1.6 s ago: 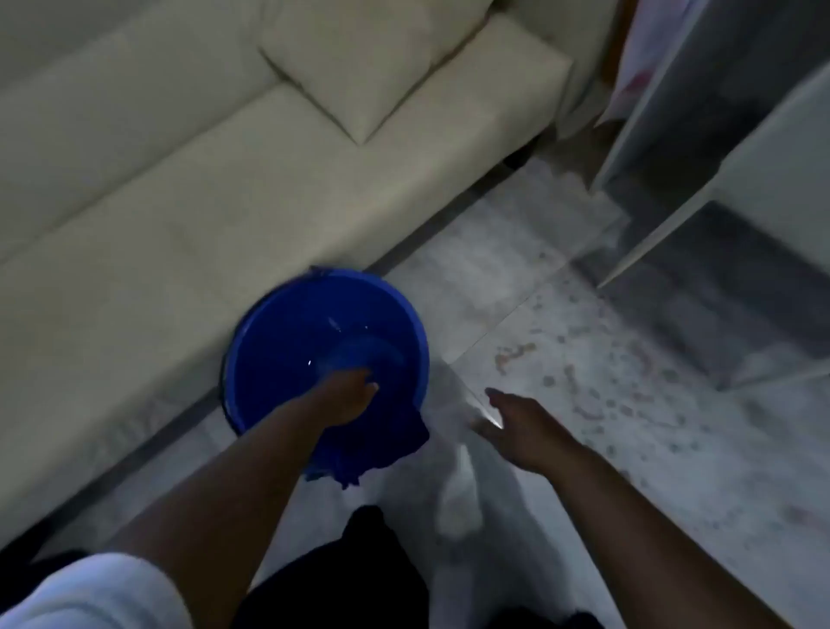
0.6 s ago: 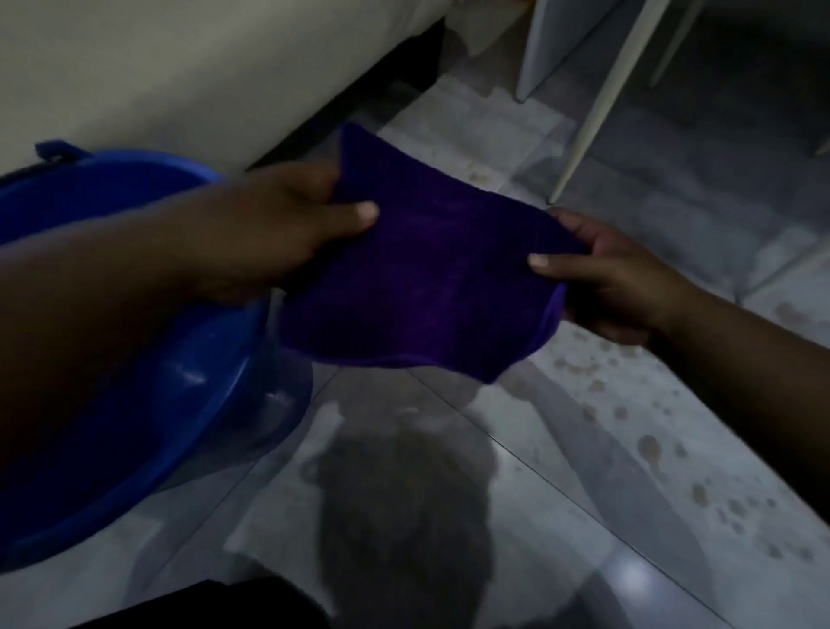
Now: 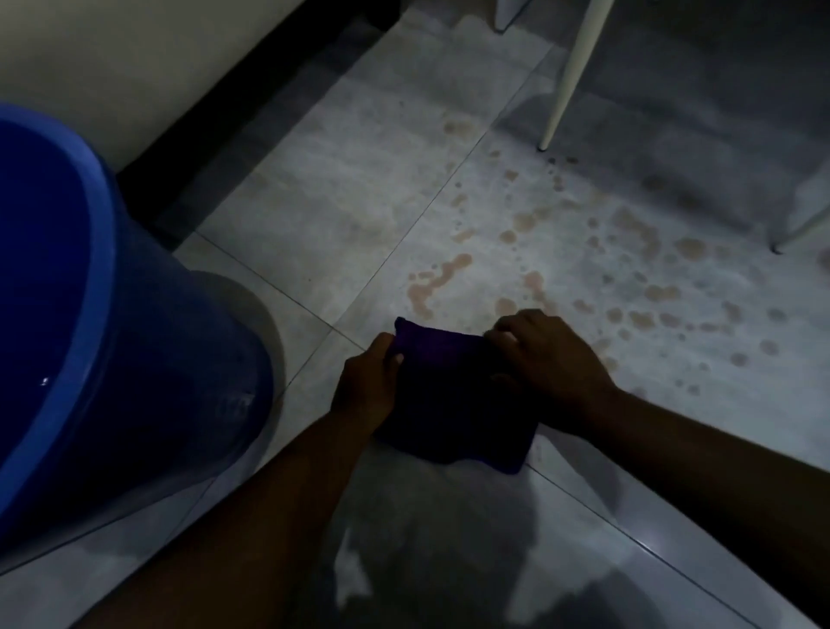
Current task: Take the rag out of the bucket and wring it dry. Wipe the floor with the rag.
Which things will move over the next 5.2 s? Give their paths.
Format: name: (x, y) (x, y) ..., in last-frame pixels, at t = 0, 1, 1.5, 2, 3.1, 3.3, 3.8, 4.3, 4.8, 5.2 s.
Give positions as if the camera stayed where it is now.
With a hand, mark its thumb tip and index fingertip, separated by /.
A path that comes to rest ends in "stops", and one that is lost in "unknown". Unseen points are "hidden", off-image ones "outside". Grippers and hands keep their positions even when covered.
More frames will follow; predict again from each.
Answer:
purple rag: (456, 396) (392, 338) (503, 209) (488, 190) (398, 111) (360, 178) (391, 140) (414, 182) (380, 293) (373, 313)
left hand: (396, 353)/(398, 356) (340, 341)/(304, 315) (404, 286)/(373, 261) (408, 278)/(361, 257) (410, 282)/(365, 264) (410, 284)/(364, 265) (412, 277)/(363, 251) (365, 315)/(322, 298) (360, 370)/(305, 347) (334, 357)/(296, 341)
right hand: (500, 382)/(497, 339) (352, 372)/(348, 318) (465, 218)/(491, 177) (464, 218)/(464, 177) (368, 128)/(383, 96) (345, 210)/(332, 175) (360, 160)/(371, 125) (391, 201)/(398, 162) (374, 328)/(346, 293) (350, 347)/(335, 301)

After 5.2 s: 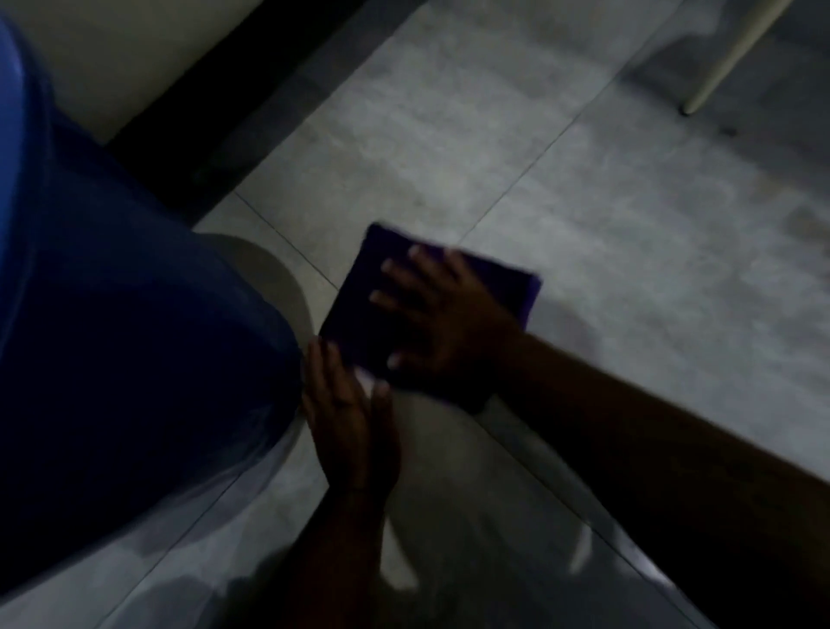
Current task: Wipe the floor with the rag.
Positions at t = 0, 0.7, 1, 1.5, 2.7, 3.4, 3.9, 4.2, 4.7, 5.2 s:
purple rag: (431, 315) (647, 356) outside (732, 261) outside outside outside outside outside outside
left hand: (377, 372)/(332, 340) (607, 306)/(570, 262) (601, 269)/(570, 224) (615, 245)/(577, 198) (624, 261)/(572, 204) (617, 257)/(570, 202) (617, 256)/(572, 197) (630, 254)/(577, 195) (731, 420)/(687, 356) (796, 457)/(737, 376)
right hand: (396, 355)/(384, 292) (584, 374)/(606, 295) (804, 444)/(800, 352) (692, 297)/(678, 219) (759, 51)/(790, 4) (800, 117)/outside outside (822, 591)/(824, 484) (779, 553)/(791, 449) outside

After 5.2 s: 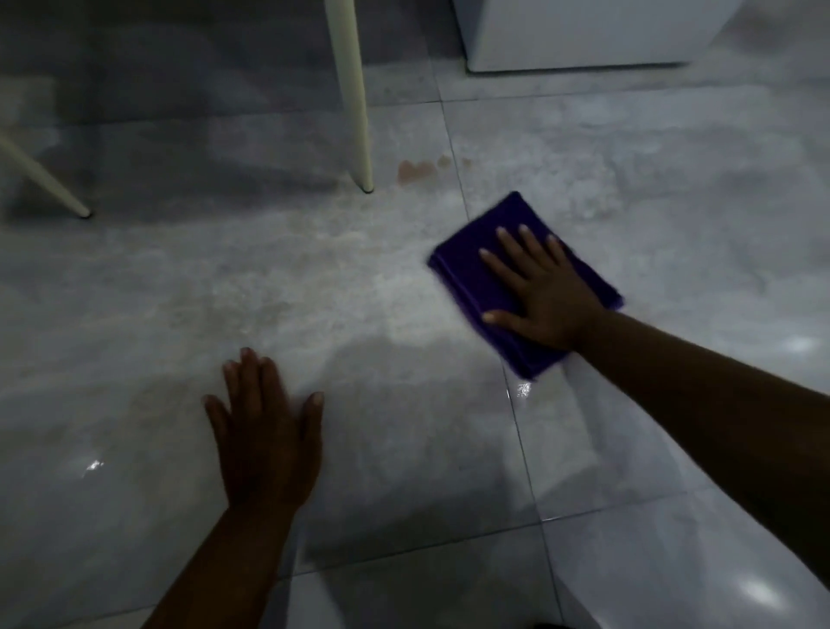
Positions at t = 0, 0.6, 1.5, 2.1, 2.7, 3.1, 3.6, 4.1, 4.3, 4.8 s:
purple rag: (523, 283) (553, 225) (423, 167) (409, 97) (573, 126) (586, 273) (522, 301) (674, 311) (491, 372) (479, 295)
left hand: (313, 397)/(264, 370) (344, 288)/(298, 255) (350, 283)/(304, 263) (351, 280)/(304, 263) (349, 286)/(300, 262) (343, 292)/(298, 256) (345, 294)/(298, 254) (354, 378)/(314, 326) (321, 393)/(278, 347) (194, 501)/(146, 463)
right hand: (487, 313)/(486, 248) (515, 242)/(522, 190) (402, 188)/(383, 150) (363, 102)/(372, 67) (527, 120)/(559, 93) (560, 301)/(548, 246) (496, 329)/(489, 269) (624, 310)/(651, 264) (455, 407)/(449, 338) (436, 320)/(442, 255)

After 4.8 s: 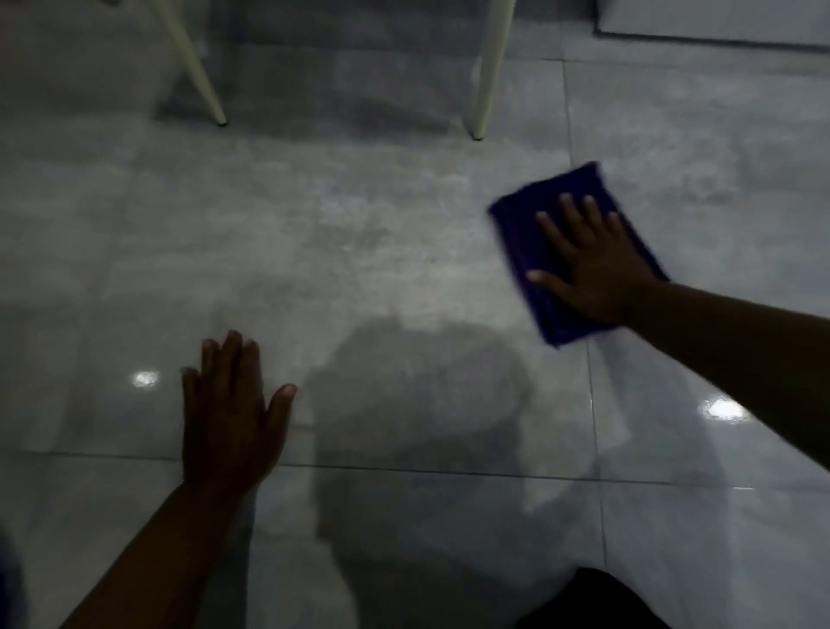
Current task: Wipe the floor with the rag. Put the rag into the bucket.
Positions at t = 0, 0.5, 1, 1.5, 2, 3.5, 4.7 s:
purple rag: (577, 254) (506, 346) (332, 435) (239, 296) (276, 249) (446, 295) hidden
left hand: (286, 387)/(248, 348) (160, 390)/(112, 363) (160, 399)/(117, 370) (141, 399)/(95, 371) (127, 401)/(94, 378) (266, 390)/(236, 368) unknown
right hand: (531, 270)/(544, 212) (489, 385)/(452, 330) (334, 481)/(281, 441) (212, 342)/(191, 280) (245, 286)/(238, 227) (426, 338)/(399, 270) unknown

